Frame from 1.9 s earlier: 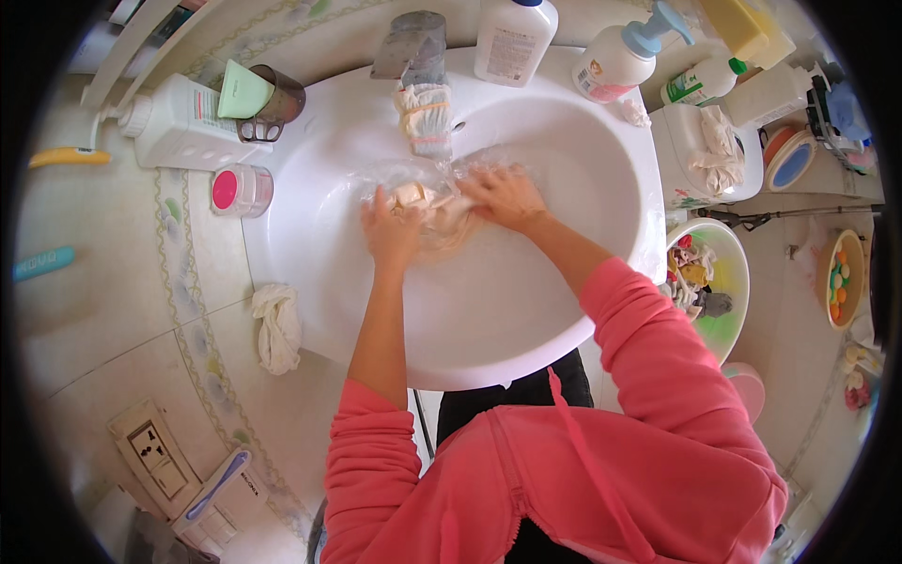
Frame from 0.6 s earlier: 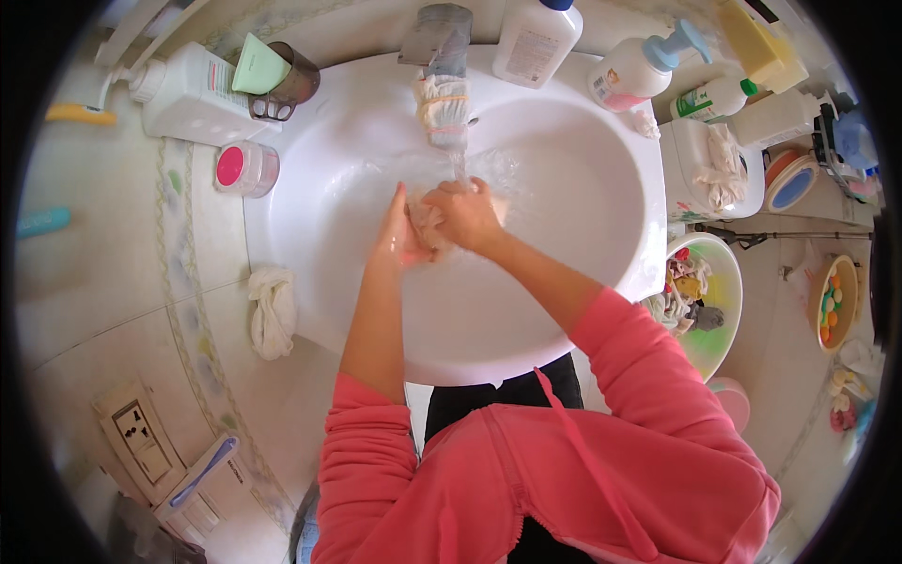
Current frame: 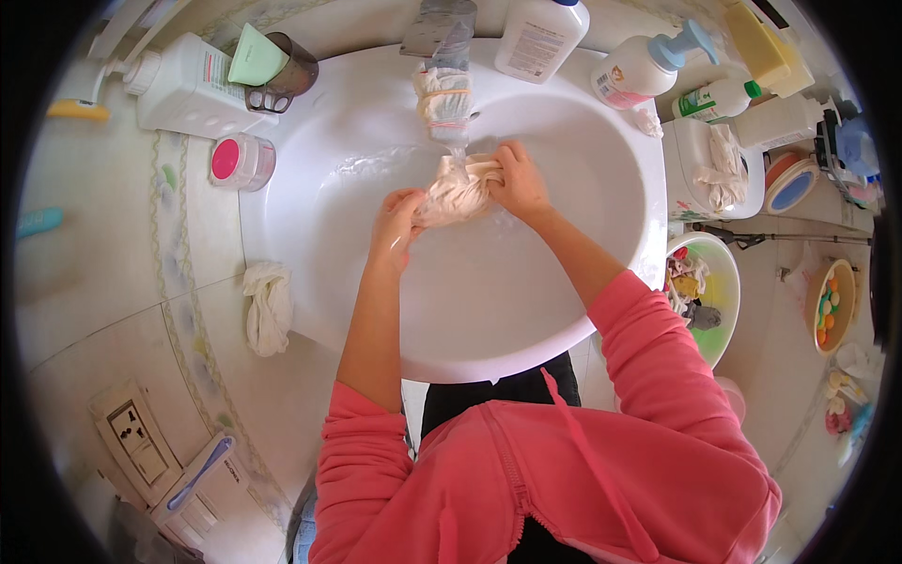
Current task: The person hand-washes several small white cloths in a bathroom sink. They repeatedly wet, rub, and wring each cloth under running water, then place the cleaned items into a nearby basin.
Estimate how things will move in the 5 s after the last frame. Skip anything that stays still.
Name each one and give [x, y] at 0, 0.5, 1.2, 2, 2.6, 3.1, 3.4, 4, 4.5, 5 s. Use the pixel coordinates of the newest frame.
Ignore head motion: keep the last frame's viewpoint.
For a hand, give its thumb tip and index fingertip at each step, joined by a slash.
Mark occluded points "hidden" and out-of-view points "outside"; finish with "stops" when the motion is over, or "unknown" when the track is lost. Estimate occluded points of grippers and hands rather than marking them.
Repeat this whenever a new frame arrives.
pale peach cloth: [458, 190] [404, 243] [440, 200] [499, 198] [516, 217] [533, 191] [529, 206] [478, 212] [312, 318] [302, 330]
left hand: [420, 196]/[418, 189] [409, 189]/[438, 188] [402, 195]/[396, 185] [459, 164]/[517, 171] [538, 227]/[545, 223] [553, 220]/[544, 217] [556, 234]/[543, 214] [494, 253]/[488, 262] [321, 338]/[286, 333] [329, 342]/[276, 334]
right hand: [481, 187]/[480, 167] [412, 254]/[405, 234] [484, 212]/[470, 199] [529, 193]/[509, 172] [497, 197]/[503, 194] [508, 180]/[525, 189] [507, 176]/[527, 190] [449, 210]/[471, 222] [337, 292]/[336, 279] [697, 166]/[714, 152]

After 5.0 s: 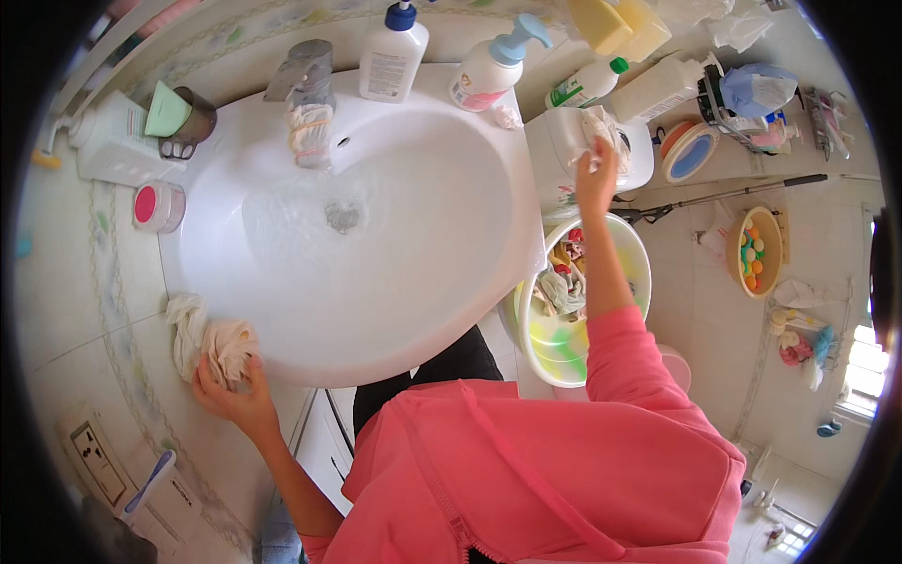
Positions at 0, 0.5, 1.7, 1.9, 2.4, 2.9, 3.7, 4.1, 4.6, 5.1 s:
off-white cloth: [603, 138] [552, 155] [332, 214] [306, 230] [342, 221] [316, 242] [325, 237] [345, 227] [341, 227] [317, 261]
left hand: [254, 357]/[207, 352] [274, 332]/[246, 311] [297, 213]/[315, 201] [322, 211]/[338, 200] [334, 247]/[329, 211] [308, 219]/[327, 204] [306, 208]/[328, 205] [328, 214]/[343, 207] [328, 239]/[315, 219] [312, 215]/[330, 194]
right hand: [578, 155]/[593, 139] [580, 156]/[565, 158] [303, 275]/[284, 245] [305, 246]/[303, 223] [366, 230]/[351, 204] [302, 275]/[294, 251] [335, 244]/[324, 229] [347, 227]/[338, 202] [372, 221]/[360, 199] [330, 237]/[325, 223]

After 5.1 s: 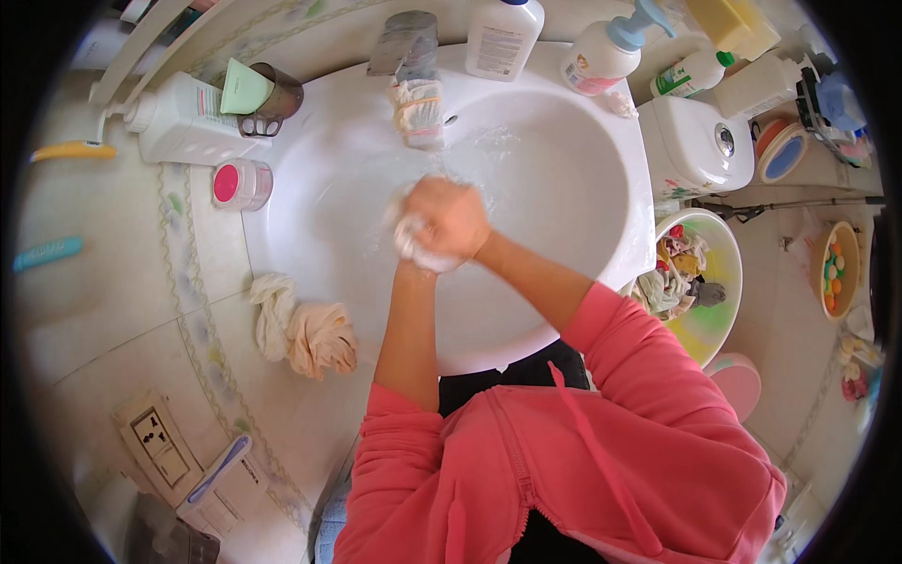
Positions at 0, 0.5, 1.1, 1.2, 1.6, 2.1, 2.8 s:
off-white cloth: [417, 243] [446, 197] [458, 212] [460, 216] [459, 233] [478, 177] [491, 217]
left hand: [413, 195]/[433, 173] [405, 203]/[391, 188] [397, 93]/[393, 55] [402, 92]/[405, 53] [405, 137]/[402, 92] [441, 174]/[492, 175] [493, 202]/[517, 202]
right hand: [432, 218]/[426, 203] [469, 208]/[462, 172] [494, 210]/[481, 200] [505, 199]/[495, 184] [498, 216]/[480, 199] [494, 142]/[479, 117] [535, 218]/[515, 183]

